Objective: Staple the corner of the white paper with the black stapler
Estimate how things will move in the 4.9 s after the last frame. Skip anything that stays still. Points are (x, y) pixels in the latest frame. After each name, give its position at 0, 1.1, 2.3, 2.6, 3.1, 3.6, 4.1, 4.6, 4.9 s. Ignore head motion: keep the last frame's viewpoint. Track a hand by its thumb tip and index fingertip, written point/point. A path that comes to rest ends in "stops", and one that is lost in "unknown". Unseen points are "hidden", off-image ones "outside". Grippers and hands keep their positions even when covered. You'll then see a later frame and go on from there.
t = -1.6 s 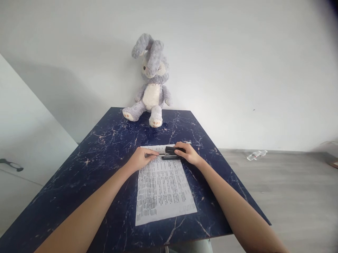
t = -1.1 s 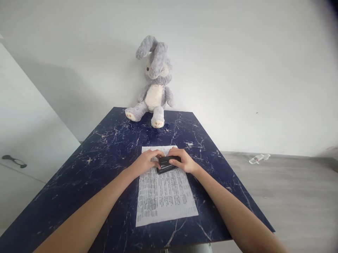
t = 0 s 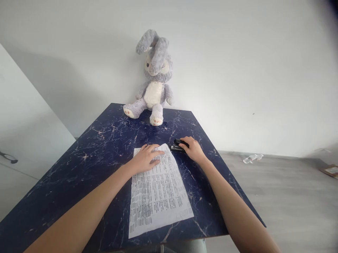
black stapler: (180, 145) (175, 148) (184, 161) (195, 158) (179, 168) (148, 160) (154, 160) (173, 152) (175, 155)
white printed paper: (157, 188) (157, 189) (183, 187) (192, 182) (181, 195) (149, 191) (155, 190) (170, 181) (170, 183)
left hand: (159, 160)/(165, 154) (158, 161)/(164, 156) (147, 139)/(149, 145) (147, 139)/(149, 145) (144, 138)/(147, 143) (130, 135)/(135, 140) (140, 138)/(144, 143) (156, 156)/(164, 151) (154, 156)/(160, 154)
right hand: (180, 143)/(178, 141) (176, 150)/(170, 143) (184, 164)/(186, 161) (194, 145)/(190, 145) (168, 152)/(164, 142) (147, 144)/(140, 136) (159, 167)/(155, 159) (177, 157)/(174, 152) (178, 160)/(172, 153)

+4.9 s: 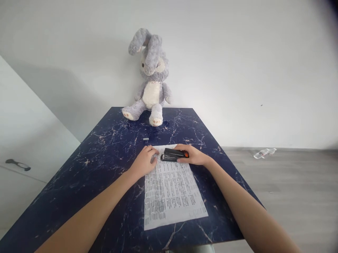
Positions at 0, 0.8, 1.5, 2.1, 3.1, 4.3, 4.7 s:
black stapler: (175, 155) (173, 156) (164, 148) (169, 146) (164, 154) (169, 157) (169, 156)
small strip of staples: (146, 138) (146, 138) (146, 138) (146, 138) (146, 138) (147, 141) (151, 147)
left hand: (155, 157)/(161, 155) (150, 145)/(155, 145) (154, 144)/(156, 143) (154, 145)/(154, 144) (163, 162)/(164, 159) (146, 143)/(150, 141) (151, 145)/(155, 146)
right hand: (178, 160)/(172, 154) (185, 155)/(176, 148) (172, 155)/(162, 153) (178, 150)/(169, 146) (168, 161)/(162, 161) (172, 157)/(169, 152) (170, 159)/(167, 153)

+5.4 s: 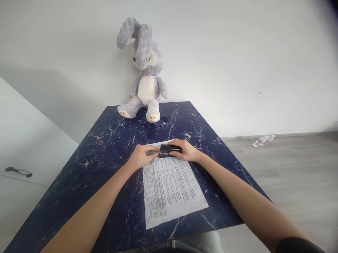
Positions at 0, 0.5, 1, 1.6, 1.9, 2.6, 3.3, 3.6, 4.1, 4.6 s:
black stapler: (169, 150) (169, 150) (175, 148) (167, 156) (187, 132) (184, 139) (186, 135) (161, 155) (196, 152) (170, 156)
white printed paper: (171, 183) (171, 183) (171, 183) (171, 183) (171, 183) (171, 183) (171, 183) (171, 183) (171, 183) (161, 181)
left hand: (158, 154)/(160, 152) (158, 154)/(161, 153) (158, 154)/(163, 152) (160, 155)/(161, 150) (162, 160)/(166, 151) (160, 160)/(164, 153) (159, 160)/(164, 154) (152, 145)/(157, 145) (151, 143)/(156, 145) (127, 137)/(133, 140)
right hand: (170, 153)/(167, 147) (170, 153)/(166, 147) (176, 148)/(172, 143) (167, 159)/(162, 152) (188, 133)/(187, 127) (184, 140)/(178, 134) (186, 130)/(186, 131) (161, 153)/(164, 152) (193, 137)/(189, 138) (160, 147)/(152, 143)

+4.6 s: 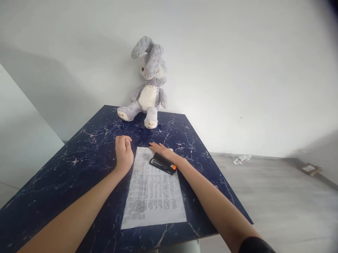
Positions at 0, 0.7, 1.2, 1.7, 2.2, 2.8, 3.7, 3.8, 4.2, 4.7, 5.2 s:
black stapler: (163, 164) (154, 162) (166, 156) (162, 158) (163, 159) (162, 155) (166, 152) (164, 155) (160, 152) (165, 157) (161, 156)
white printed paper: (154, 186) (152, 190) (162, 181) stops
small strip of staples: hidden hidden (134, 146) (134, 146) (134, 146) (134, 146) (134, 146) (134, 146) (134, 146) (139, 147) (145, 148)
left hand: (127, 139)/(132, 143) (143, 144)/(146, 149) (153, 159)/(158, 156) (149, 150)/(154, 149) (150, 147)/(153, 149) (147, 144)/(150, 144) (148, 144)/(148, 142) (148, 146)/(149, 142) (157, 160)/(155, 153) (132, 147)/(135, 144) (145, 146)/(147, 146)
right hand: (154, 153)/(147, 149) (160, 170)/(152, 161) (167, 159)/(171, 156) (163, 163)/(164, 159) (173, 161)/(164, 153) (165, 160)/(163, 156) (168, 157)/(167, 153) (165, 160)/(166, 156) (161, 160)/(156, 159) (186, 146)/(185, 146) (162, 160)/(162, 155)

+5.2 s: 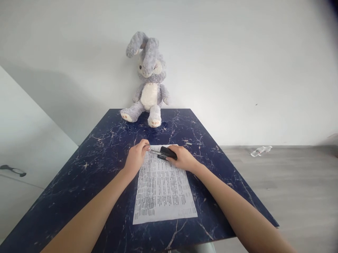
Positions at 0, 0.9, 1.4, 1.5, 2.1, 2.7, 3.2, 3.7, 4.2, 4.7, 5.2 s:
black stapler: (167, 154) (167, 154) (166, 156) (166, 156) (169, 154) (176, 156) (166, 160) (175, 162) (191, 162) (191, 162) (170, 163)
white printed paper: (163, 183) (163, 183) (163, 183) (163, 183) (163, 183) (163, 183) (163, 183) (172, 183) (186, 182) (186, 182) (167, 187)
left hand: (149, 146)/(150, 146) (157, 153)/(160, 152) (158, 157)/(161, 152) (158, 158)/(161, 152) (158, 157)/(161, 157) (162, 162)/(163, 152) (159, 161)/(158, 155) (156, 152)/(155, 150) (157, 151)/(157, 153) (157, 151)/(157, 153) (127, 140)/(131, 142)
right hand: (168, 159)/(168, 153) (168, 158)/(170, 156) (167, 161)/(169, 157) (167, 160)/(169, 157) (170, 158)/(172, 156) (175, 161)/(177, 158) (165, 167)/(168, 163) (178, 168)/(177, 163) (190, 153)/(189, 153) (184, 152)/(182, 147) (159, 151)/(155, 148)

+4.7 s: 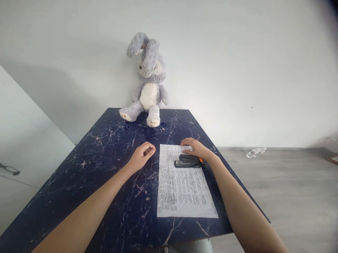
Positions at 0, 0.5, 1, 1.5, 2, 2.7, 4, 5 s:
black stapler: (189, 161) (168, 162) (136, 159) (152, 160) (165, 158) (162, 149) (174, 141) (165, 160)
white printed paper: (184, 181) (165, 185) (136, 182) (146, 179) (158, 178) stops
left hand: (155, 150)/(155, 152) (126, 139)/(130, 140) (112, 141)/(116, 141) (134, 142)/(138, 144) (148, 151)/(152, 148) (143, 141)/(148, 143) (143, 147)/(147, 144) (160, 160)/(161, 161)
right hand: (182, 151)/(180, 147) (157, 151)/(153, 147) (131, 140)/(127, 141) (158, 166)/(150, 157) (174, 153)/(166, 148) (171, 152)/(161, 149) (175, 146)/(176, 141) (164, 160)/(160, 155)

